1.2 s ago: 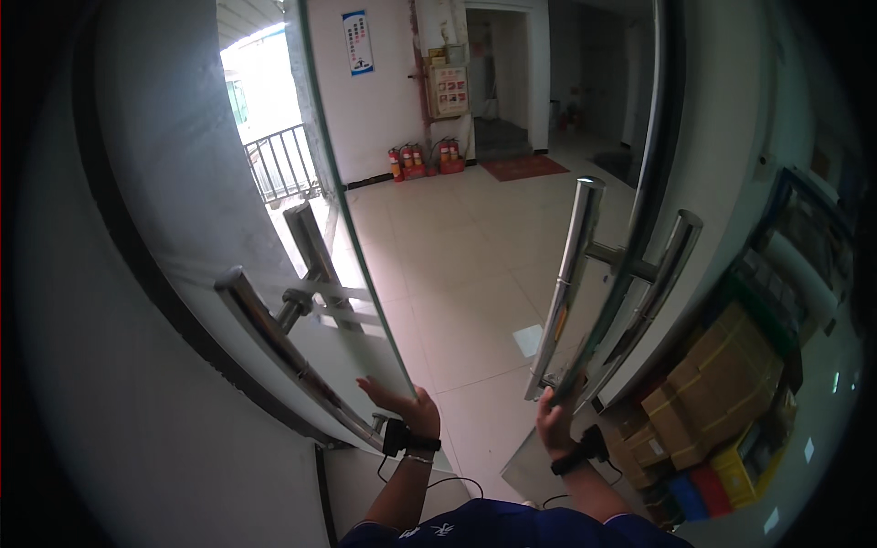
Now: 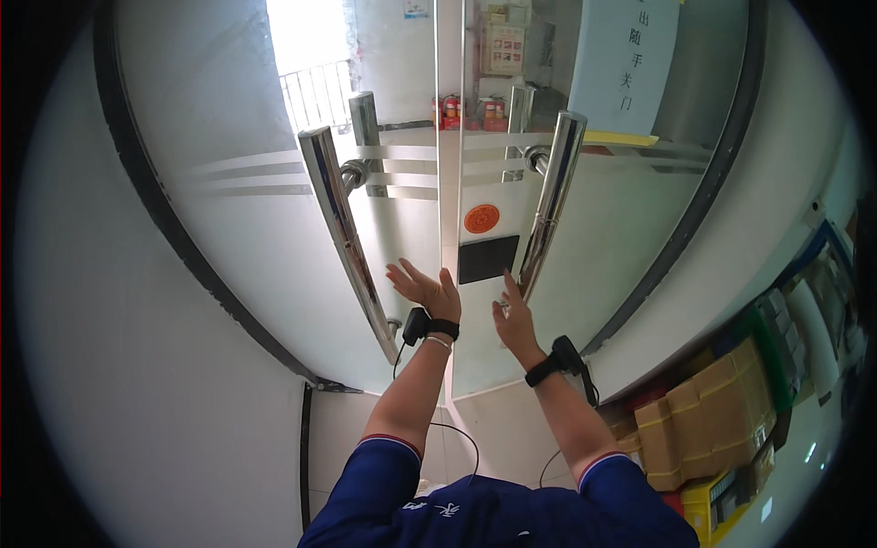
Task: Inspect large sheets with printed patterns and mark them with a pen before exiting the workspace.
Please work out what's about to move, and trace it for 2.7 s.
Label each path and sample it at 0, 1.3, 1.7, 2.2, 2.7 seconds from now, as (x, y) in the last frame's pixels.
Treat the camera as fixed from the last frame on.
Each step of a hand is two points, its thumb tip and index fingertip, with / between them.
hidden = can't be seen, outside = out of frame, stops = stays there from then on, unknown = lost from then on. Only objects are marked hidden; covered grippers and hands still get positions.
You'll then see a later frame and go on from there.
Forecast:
frosted glass door with steel handle: (308, 205) (280, 204) (304, 185) (304, 185) hidden
glass door with paper notice and black lock: (575, 199) (584, 183) (585, 194) (566, 218) (566, 218)
left hand: (447, 269)/(399, 262) (434, 241)/(390, 245) unknown
right hand: (496, 306)/(510, 275) (503, 290)/(520, 276) (504, 284)/(520, 271) (498, 284)/(514, 268) outside

